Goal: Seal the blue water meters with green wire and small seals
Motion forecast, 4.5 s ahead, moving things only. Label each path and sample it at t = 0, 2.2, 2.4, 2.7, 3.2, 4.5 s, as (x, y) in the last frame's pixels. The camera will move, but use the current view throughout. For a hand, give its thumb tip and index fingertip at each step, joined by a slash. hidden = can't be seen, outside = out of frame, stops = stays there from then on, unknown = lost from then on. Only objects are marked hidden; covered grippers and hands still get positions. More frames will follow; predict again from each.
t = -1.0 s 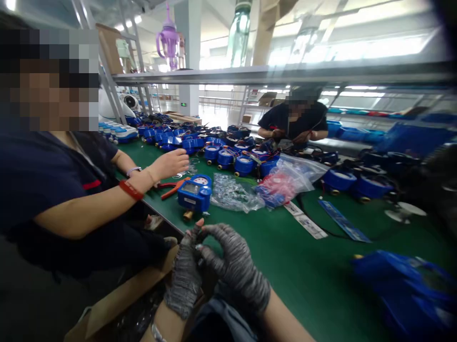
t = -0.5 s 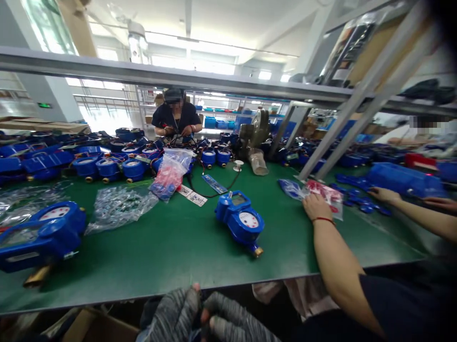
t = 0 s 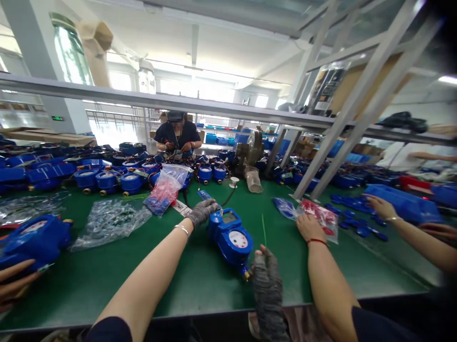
blue water meter: (230, 237) (151, 246) (151, 246) (159, 239) (163, 245) (164, 243)
green wire with small seal: (265, 239) (194, 270) (202, 280) (199, 273) hidden (177, 274)
left hand: (221, 204)/(218, 205) (66, 322)/(79, 300) outside (148, 234)/(154, 225) (152, 264)/(154, 248) (151, 258)/(151, 243)
right hand: (295, 217)/(301, 229) (199, 266)/(203, 274) (203, 281)/(205, 285) (200, 272)/(203, 282) (213, 296)/(213, 289) (176, 272)/(187, 290)

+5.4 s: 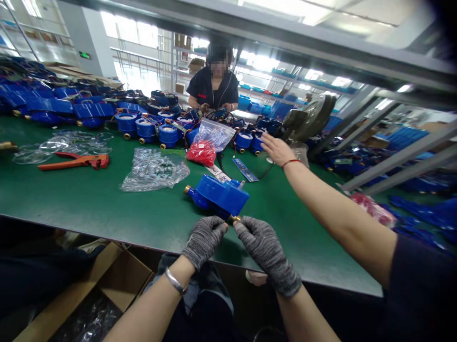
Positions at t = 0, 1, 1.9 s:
left hand: (229, 226)/(227, 234) (246, 229)/(239, 226) (258, 240)/(255, 239)
right hand: (235, 223)/(236, 231) (260, 250)/(261, 241) (257, 249)/(261, 241)

